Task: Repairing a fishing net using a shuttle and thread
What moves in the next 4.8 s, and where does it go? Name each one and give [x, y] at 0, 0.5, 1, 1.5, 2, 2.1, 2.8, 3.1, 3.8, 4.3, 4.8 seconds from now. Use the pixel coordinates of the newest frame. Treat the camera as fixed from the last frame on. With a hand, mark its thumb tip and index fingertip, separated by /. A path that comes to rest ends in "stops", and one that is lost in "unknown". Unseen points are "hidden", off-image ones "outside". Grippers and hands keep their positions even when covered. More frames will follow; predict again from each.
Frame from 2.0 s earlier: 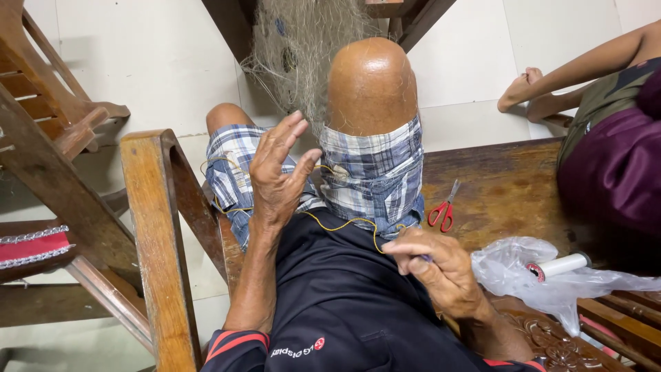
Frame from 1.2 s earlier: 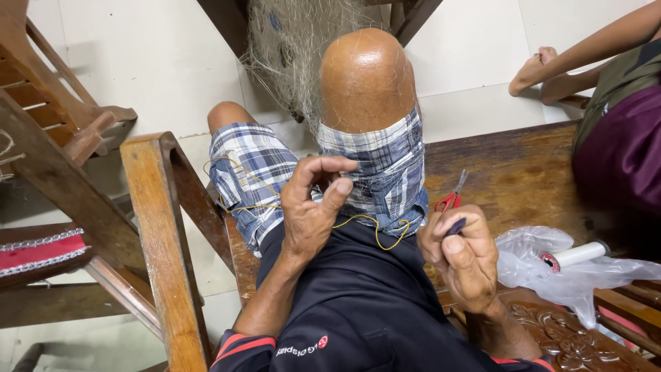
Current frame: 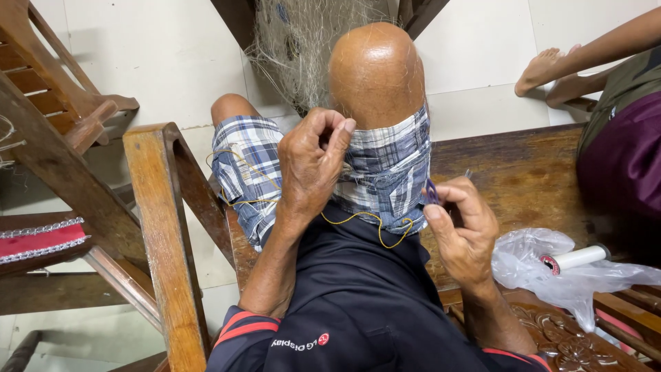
blue netting shuttle with thread: [434, 195] [412, 180] [392, 167] [390, 152] [392, 186] [397, 186] [385, 141] [390, 136] [393, 127] [399, 129] [405, 129]
left hand: [350, 119]/[344, 133] [342, 121]/[341, 133] [351, 130]/[347, 137] [349, 130]/[345, 139] [342, 126]/[340, 136] [343, 127]/[341, 136] [349, 131]/[345, 140] [338, 127]/[336, 137] [349, 135]/[345, 145] [348, 128]/[344, 138] [353, 125]/[349, 137]
right hand: [433, 201]/[427, 191] [407, 181]/[413, 169] [388, 163]/[391, 157] [386, 152]/[392, 151] [388, 188]/[395, 184] [391, 187]/[399, 182] [384, 144]/[395, 134] [385, 138]/[398, 127] [390, 131]/[403, 124] [396, 134]/[407, 127] [401, 132]/[412, 127]

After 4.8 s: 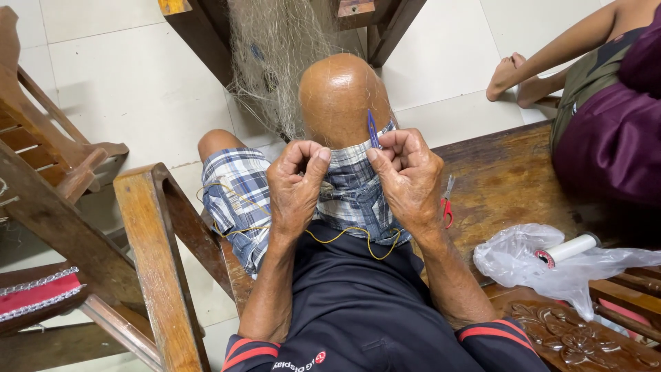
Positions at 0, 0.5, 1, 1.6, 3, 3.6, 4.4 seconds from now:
blue netting shuttle with thread: [376, 146] [373, 145] [365, 136] [363, 128] [357, 126] [353, 112] [405, 74]
left hand: [327, 148]/[325, 158] [327, 143]/[326, 154] [326, 142]/[325, 153] [329, 140]/[327, 152] [329, 134]/[328, 147] [329, 137]/[327, 150] [329, 141]/[326, 154]
right hand: [373, 149]/[383, 143] [371, 147]/[379, 141] [363, 138]/[371, 134] [355, 128]/[367, 119] [343, 112]/[352, 109] [353, 86]/[347, 98] [432, 73]/[424, 59]

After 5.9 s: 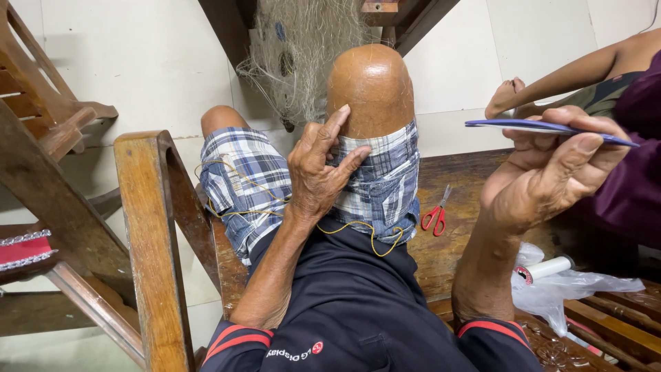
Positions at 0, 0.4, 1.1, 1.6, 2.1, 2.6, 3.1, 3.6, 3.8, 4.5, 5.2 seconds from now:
blue netting shuttle with thread: [550, 128] [576, 146] [571, 146] [542, 152] [509, 192] [464, 183] [443, 191] [450, 191] [455, 189] [453, 196] [415, 214]
left hand: [367, 149]/[343, 110] [352, 147]/[344, 110] [367, 152]/[334, 107] [365, 154]/[329, 108] [366, 154]/[329, 110] [365, 153]/[330, 104] [365, 155]/[331, 109] [362, 153]/[329, 109] [361, 153]/[328, 108] [344, 159]/[318, 118] [415, 224]/[419, 191]
right hand: [597, 139]/[584, 126] [638, 144]/[623, 123] [607, 141]/[584, 122] [568, 138]/[549, 121] [522, 184]/[510, 166] [466, 187]/[451, 174] [444, 195]/[426, 184] [455, 193]/[437, 183] [456, 191]/[440, 180] [453, 202]/[437, 189] [424, 213]/[421, 204]

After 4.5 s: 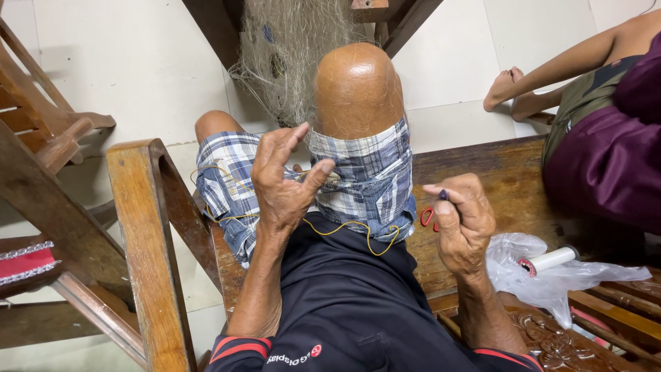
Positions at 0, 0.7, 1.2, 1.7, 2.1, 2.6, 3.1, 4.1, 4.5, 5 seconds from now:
blue netting shuttle with thread: [443, 195] [403, 216] [397, 214] [396, 219] [345, 197] [309, 160] [335, 149] [334, 156] [340, 166] [347, 168]
left hand: [331, 162]/[304, 123] [403, 226]/[406, 193] [399, 220]/[405, 200] [399, 224]/[409, 207] [355, 198]/[361, 177] [314, 161]/[317, 142] [340, 150]/[346, 146] [338, 157]/[339, 152] [342, 169]/[343, 164] [357, 166]/[354, 161]
right hand: [443, 201]/[427, 188] [412, 215]/[409, 205] [400, 125]/[408, 108] [392, 114]/[392, 120] [396, 117]/[394, 126] [399, 122]/[396, 132] [403, 117]/[399, 124] [406, 113]/[404, 121] stops

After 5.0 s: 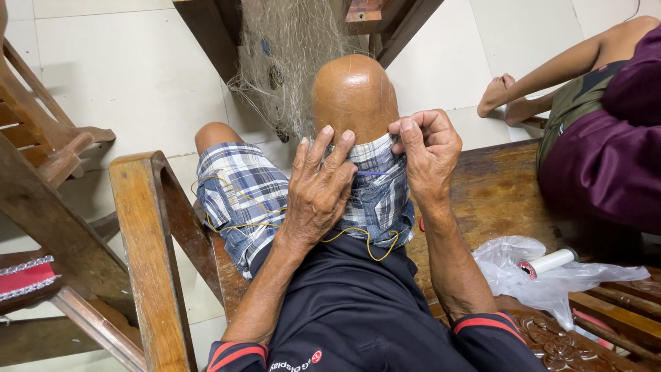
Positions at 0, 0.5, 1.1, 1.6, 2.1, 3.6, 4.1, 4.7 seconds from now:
blue netting shuttle with thread: [347, 174] [345, 174] [326, 124] [329, 124] [329, 127] [381, 128] [391, 125] [481, 124]
left hand: [357, 172]/[354, 167] [356, 174]/[354, 169] [327, 124]/[326, 127] [342, 123]/[330, 131] [336, 129]/[331, 136] [366, 133]/[374, 125] [375, 132]/[380, 123] [385, 142]/[377, 115]
right hand: [405, 118]/[402, 126] [407, 118]/[403, 125] [397, 126]/[396, 132] [394, 130]/[391, 137] [392, 130]/[391, 137] [393, 140]/[394, 127] [412, 122]/[403, 114] [522, 137]/[498, 119]

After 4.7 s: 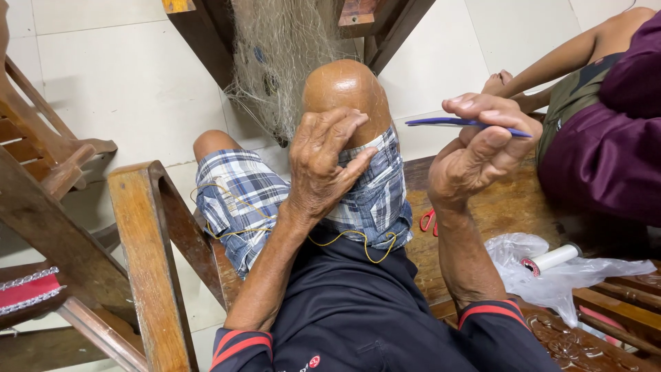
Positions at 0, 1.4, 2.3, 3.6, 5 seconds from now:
blue netting shuttle with thread: [468, 123] [501, 98] [430, 146] [427, 130] [488, 137]
left hand: [376, 144]/[366, 117] [365, 129]/[354, 114] [365, 132]/[355, 115] [361, 135]/[352, 120] [364, 144]/[346, 120]
right hand: [508, 135]/[485, 117] [501, 80]/[488, 64] [397, 156]/[391, 147] [395, 116]/[390, 124] [458, 121]/[456, 135]

